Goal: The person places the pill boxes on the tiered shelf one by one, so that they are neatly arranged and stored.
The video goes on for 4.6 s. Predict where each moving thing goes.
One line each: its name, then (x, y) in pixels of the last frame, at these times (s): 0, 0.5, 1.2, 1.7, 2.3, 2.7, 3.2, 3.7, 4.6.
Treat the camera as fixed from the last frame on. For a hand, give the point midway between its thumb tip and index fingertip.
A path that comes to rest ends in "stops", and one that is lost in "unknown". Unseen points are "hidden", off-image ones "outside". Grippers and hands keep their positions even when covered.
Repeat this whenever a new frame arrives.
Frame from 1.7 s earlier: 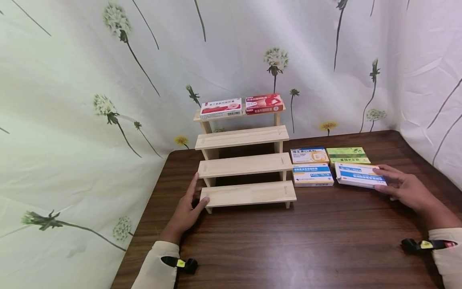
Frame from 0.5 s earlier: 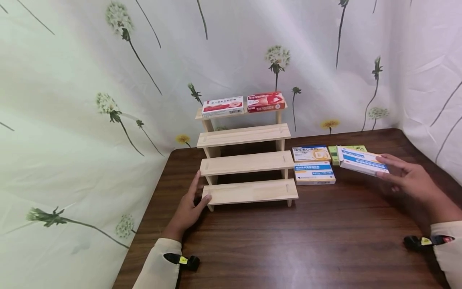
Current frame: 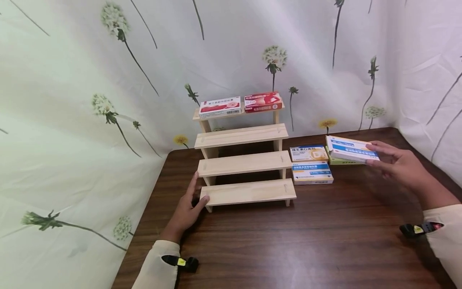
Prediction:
white and blue pill box: (353, 149) (339, 136) (315, 126) (285, 126) (260, 131) (249, 132) (234, 137) (223, 137) (220, 136)
right hand: (356, 153) (342, 139) (318, 128) (290, 127) (264, 130) (253, 132) (237, 137) (226, 137) (221, 135)

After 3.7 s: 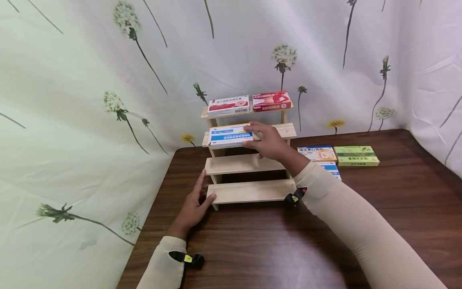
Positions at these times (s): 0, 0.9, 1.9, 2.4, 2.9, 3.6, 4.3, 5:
right hand: (233, 136) (229, 134) (228, 133) (231, 133) (237, 138) (251, 147) (269, 162) (293, 180)

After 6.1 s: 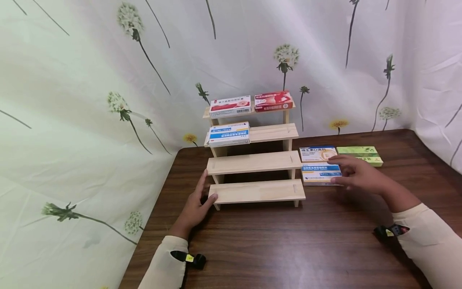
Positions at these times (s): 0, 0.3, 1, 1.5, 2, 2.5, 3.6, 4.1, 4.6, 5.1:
right hand: (319, 171) (321, 172) (322, 175) (324, 177) (324, 177) (325, 178) (325, 178) (325, 178) stops

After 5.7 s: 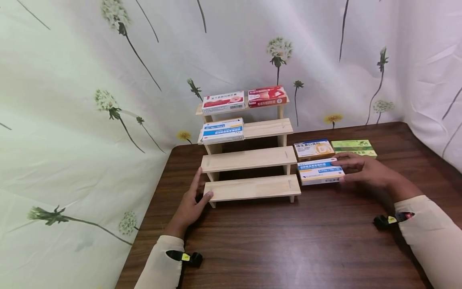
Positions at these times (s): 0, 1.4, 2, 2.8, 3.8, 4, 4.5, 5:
white and blue pill box: (321, 171) (327, 148) (326, 135) (318, 125) (292, 123) (287, 123) (278, 124) (273, 124)
right hand: (326, 172) (334, 150) (333, 135) (326, 126) (298, 123) (292, 122) (283, 123) (278, 123)

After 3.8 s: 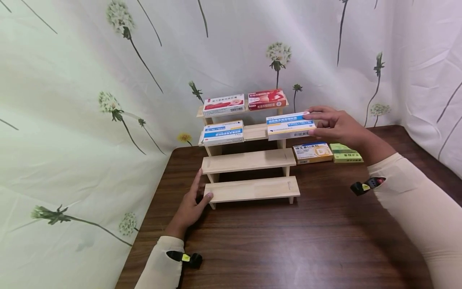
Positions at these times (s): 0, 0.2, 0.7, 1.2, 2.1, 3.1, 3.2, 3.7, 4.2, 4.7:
white and blue pill box: (291, 125) (286, 125) (277, 127) (272, 126) (269, 127) stops
right hand: (297, 125) (291, 124) (282, 125) (277, 125) (273, 127) (272, 127) (273, 127) (281, 127) (294, 129) (302, 134)

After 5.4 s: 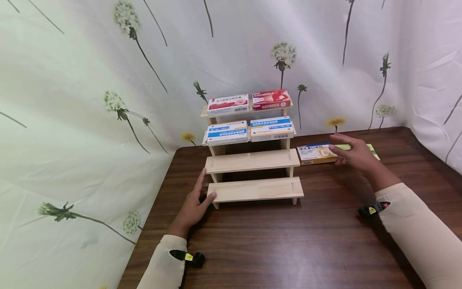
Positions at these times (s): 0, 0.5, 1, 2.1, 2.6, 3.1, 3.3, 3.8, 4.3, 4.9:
green pill box: (371, 151) (371, 151) (371, 151) (371, 151) (371, 151) (355, 151) (356, 152) (356, 153) (360, 152) (362, 152)
right hand: (320, 141) (336, 142) (348, 140) (361, 144) (361, 151) (357, 156) (357, 156) (357, 155) (354, 154) (357, 155)

